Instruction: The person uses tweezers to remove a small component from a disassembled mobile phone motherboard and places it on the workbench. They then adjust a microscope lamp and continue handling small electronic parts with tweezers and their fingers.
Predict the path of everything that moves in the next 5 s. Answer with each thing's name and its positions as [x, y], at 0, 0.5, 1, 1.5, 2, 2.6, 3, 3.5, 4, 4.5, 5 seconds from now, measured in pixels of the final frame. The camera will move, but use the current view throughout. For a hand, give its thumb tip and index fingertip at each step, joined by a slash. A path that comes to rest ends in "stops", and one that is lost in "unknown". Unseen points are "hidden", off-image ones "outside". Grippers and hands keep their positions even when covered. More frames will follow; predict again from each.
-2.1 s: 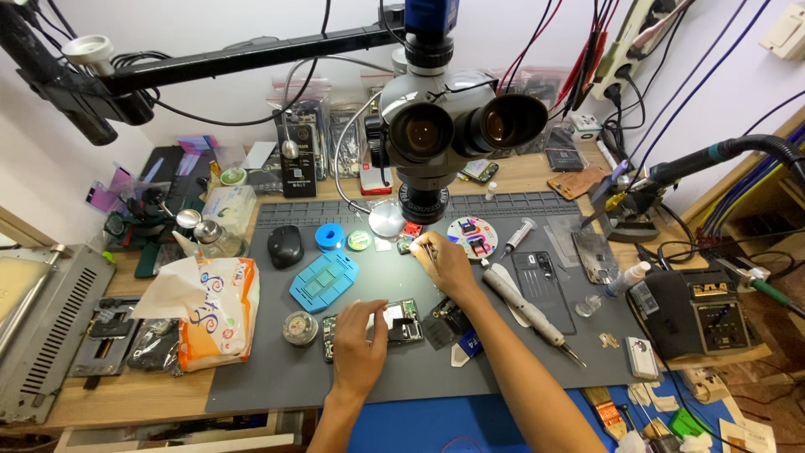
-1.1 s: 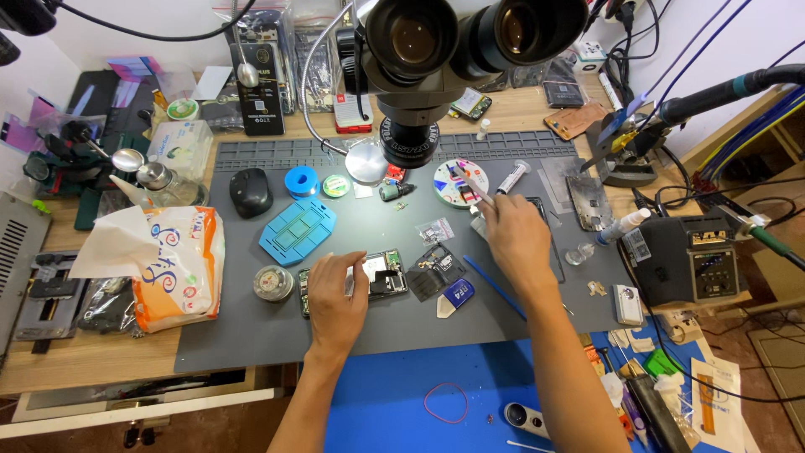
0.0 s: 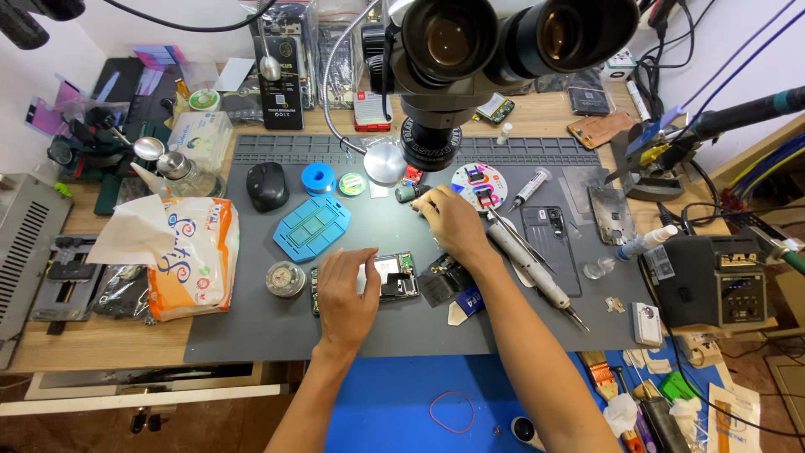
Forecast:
small dark green cylindrical part: [409, 193] [409, 193] [409, 193] [409, 193] [409, 193] [409, 193] [409, 193] [409, 193] [414, 194] [453, 179] hidden
left hand: [370, 260]/[377, 250] [406, 214]/[414, 206] [396, 213]/[399, 202] [402, 214]/[405, 204] [401, 215]/[403, 203] [401, 212]/[403, 202] [404, 207]/[408, 200] [406, 193]/[392, 189] [407, 202]/[409, 186] [402, 213]/[397, 197] [402, 217]/[397, 197]
right hand: [416, 201]/[423, 212] [413, 205]/[424, 224] [416, 212]/[416, 211] [417, 216]/[417, 212] [417, 218]/[417, 213] [418, 216]/[419, 210] [426, 205]/[426, 202] [418, 208]/[420, 204] [421, 196]/[421, 181] [450, 183]/[456, 175] [452, 143]/[449, 138]

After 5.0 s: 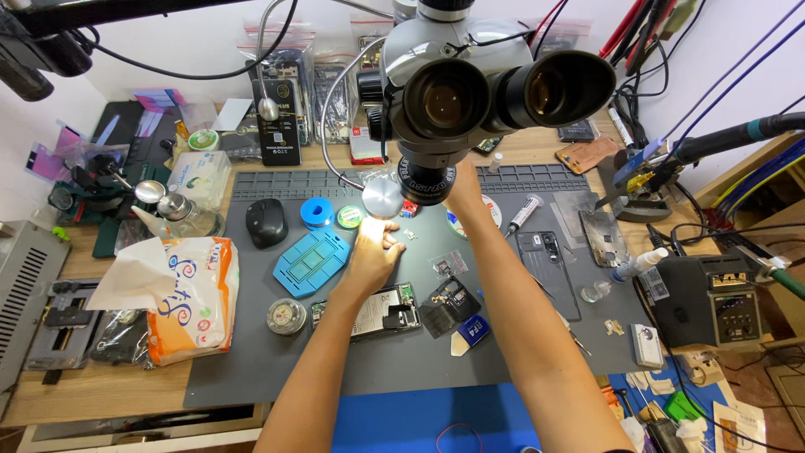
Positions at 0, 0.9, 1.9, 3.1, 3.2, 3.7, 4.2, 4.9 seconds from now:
left hand: [402, 247]/[395, 228] [409, 239]/[406, 228] [404, 252]/[403, 237] stops
right hand: [447, 175]/[444, 169] [428, 234]/[429, 235] [423, 239]/[425, 237] [426, 237]/[426, 236] [425, 237]/[426, 236] [425, 240]/[425, 240] stops

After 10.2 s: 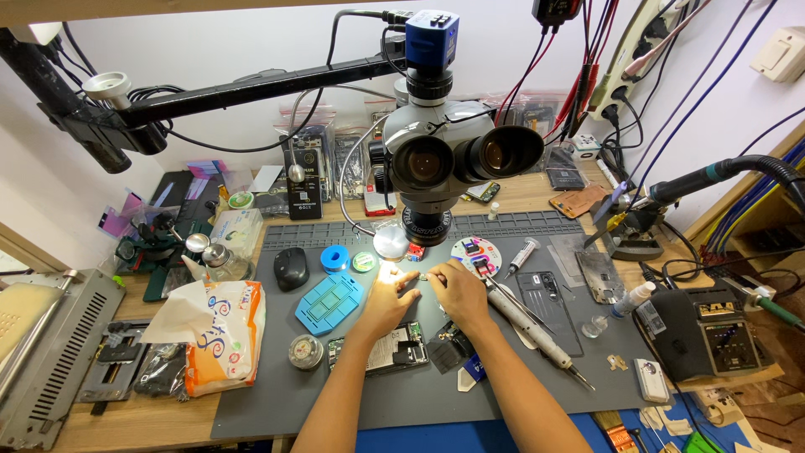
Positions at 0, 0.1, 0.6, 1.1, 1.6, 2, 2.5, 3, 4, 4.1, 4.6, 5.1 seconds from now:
tiny metal phone component: [423, 276] [423, 276] [424, 276] [424, 276] [423, 277] [424, 277] [423, 276] [422, 273] [424, 302] stops
left hand: [418, 291]/[420, 274] [418, 292]/[421, 274] [419, 291]/[422, 272] [418, 294]/[421, 275] [418, 294]/[419, 275] [418, 292]/[419, 273] [419, 293]/[419, 275] [415, 273]/[419, 268] [401, 348]/[396, 307] [397, 368]/[392, 313] [329, 361]/[308, 323] [312, 348]/[301, 314]
right hand: [431, 276]/[433, 278] [431, 276]/[433, 278] [430, 276]/[433, 278] [430, 276]/[432, 276] [430, 276]/[432, 277] [431, 277]/[433, 279] [432, 276]/[433, 280] [429, 272]/[431, 274] [431, 298]/[431, 294] [438, 296]/[441, 294] [395, 376]/[387, 321] [367, 376]/[370, 332]

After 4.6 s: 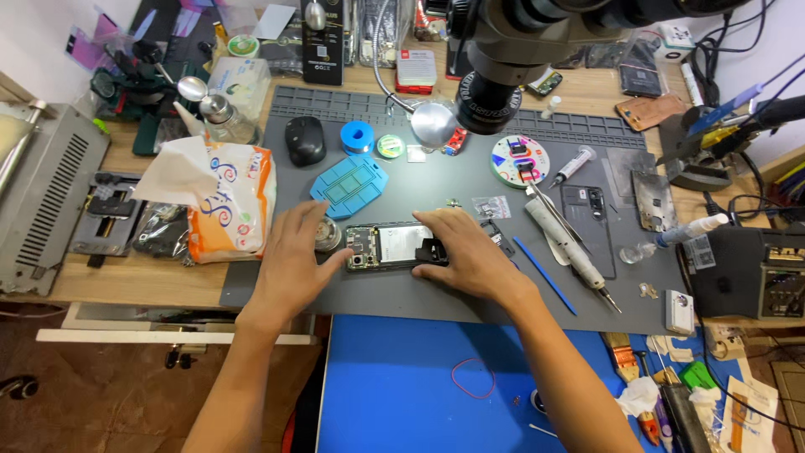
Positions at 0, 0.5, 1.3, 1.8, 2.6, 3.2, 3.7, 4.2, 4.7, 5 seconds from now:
small round clear jar: [326, 234] [318, 223] [422, 270] [464, 288] [483, 310] [479, 307] [497, 265] [569, 130] stops
left hand: [348, 249]/[328, 205] [331, 234]/[321, 194] [424, 299]/[412, 248] [461, 314]/[453, 264] [478, 319]/[482, 294] [477, 314]/[482, 291] [473, 303]/[461, 251] [381, 274]/[374, 231] [327, 221]/[315, 194] [363, 203]/[342, 169]
right hand: [418, 274]/[416, 216] [394, 272]/[401, 225] [447, 283]/[435, 243] [485, 312]/[475, 269] [492, 336]/[492, 291] [515, 303]/[523, 313] [497, 291]/[503, 249] [557, 145]/[583, 118] [413, 278]/[407, 227] [402, 291]/[411, 237]

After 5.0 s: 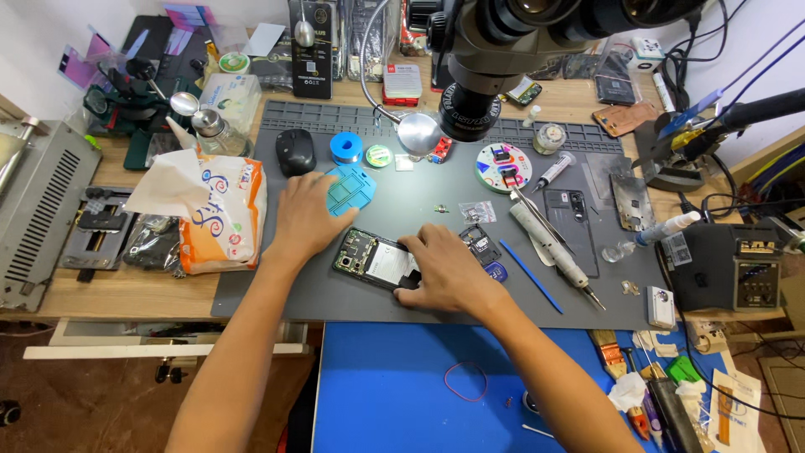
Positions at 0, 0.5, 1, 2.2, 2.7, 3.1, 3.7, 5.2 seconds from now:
tiny metal phone component: [440, 209] [440, 209] [440, 209] [440, 207] [423, 204] [419, 210] stops
disassembled phone: [381, 262] [357, 263] [303, 240] [288, 242] stops
light blue octagonal holder: [346, 189] [355, 183] [374, 187] [383, 203] stops
left hand: [355, 211]/[334, 179] [367, 201]/[339, 176] [392, 201]/[359, 183] [301, 262]/[302, 229] [411, 210]/[417, 194] [409, 211]/[413, 199] stops
right hand: [396, 296]/[403, 243] [355, 297]/[380, 247] [311, 291]/[330, 264] [447, 213]/[449, 204] [432, 208]/[431, 204] [430, 212]/[429, 195] [431, 212]/[431, 205] [430, 218]/[430, 214]

